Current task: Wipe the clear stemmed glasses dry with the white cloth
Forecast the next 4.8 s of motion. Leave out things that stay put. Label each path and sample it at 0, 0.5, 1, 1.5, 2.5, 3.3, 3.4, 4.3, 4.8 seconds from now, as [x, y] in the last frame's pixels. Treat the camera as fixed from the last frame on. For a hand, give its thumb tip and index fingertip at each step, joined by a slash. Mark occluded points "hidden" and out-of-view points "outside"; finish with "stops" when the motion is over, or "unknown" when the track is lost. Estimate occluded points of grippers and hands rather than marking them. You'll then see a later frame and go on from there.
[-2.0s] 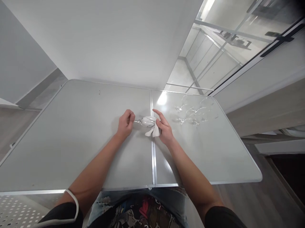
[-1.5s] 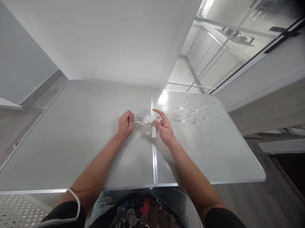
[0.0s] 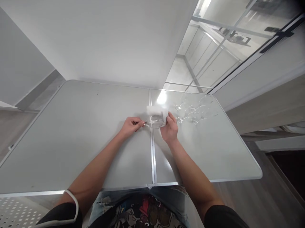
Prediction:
white cloth: [157, 114] [151, 118] [151, 118] [151, 117] [153, 123] [149, 127] [148, 129] [144, 130] [144, 134]
clear stemmed glass: [154, 122] [151, 122] [150, 122] [150, 121] [151, 119] [146, 116] [143, 118] stops
left hand: [145, 122]/[143, 128] [144, 124]/[140, 128] [144, 123]/[143, 126] [143, 122]/[142, 125] [147, 127]/[146, 128] [141, 117]/[138, 111] [138, 116]/[139, 109] [138, 118]/[139, 109] [144, 124]/[143, 110]
right hand: [168, 116]/[162, 115] [150, 124]/[149, 121] [149, 129]/[149, 123] [149, 125]/[149, 119] [164, 118]/[151, 117] [149, 120]/[146, 121] [148, 121]/[146, 126] [143, 128]/[142, 122] [143, 127]/[141, 124]

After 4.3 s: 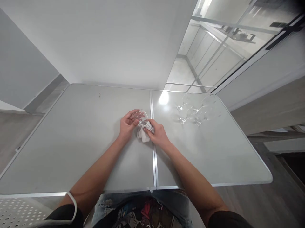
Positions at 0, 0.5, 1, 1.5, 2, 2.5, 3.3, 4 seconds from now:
white cloth: [145, 132] [145, 135] [154, 119] [152, 120] [154, 121] [155, 124] [164, 134] [193, 142]
clear stemmed glass: [141, 118] [142, 120] [138, 117] [136, 115] [135, 116] [138, 116] [171, 118] [190, 127]
left hand: [139, 120]/[139, 111] [144, 126]/[143, 112] [143, 124]/[132, 111] [140, 121]/[130, 110] [141, 121]/[131, 111] [143, 122]/[134, 111] [135, 118]/[138, 117] [142, 122]/[134, 127]
right hand: [144, 129]/[143, 123] [144, 129]/[142, 126] [160, 116]/[160, 114] [156, 121]/[154, 119] [156, 120]/[155, 119] [160, 122]/[157, 122] [171, 125]/[169, 125] [197, 129]/[197, 130]

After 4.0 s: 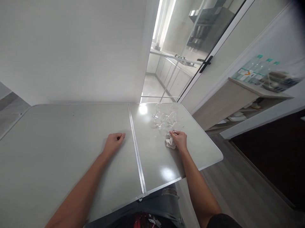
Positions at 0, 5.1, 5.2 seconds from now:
white cloth: [170, 143] hidden [198, 153]
clear stemmed glass: [166, 131] [173, 131] [173, 131]

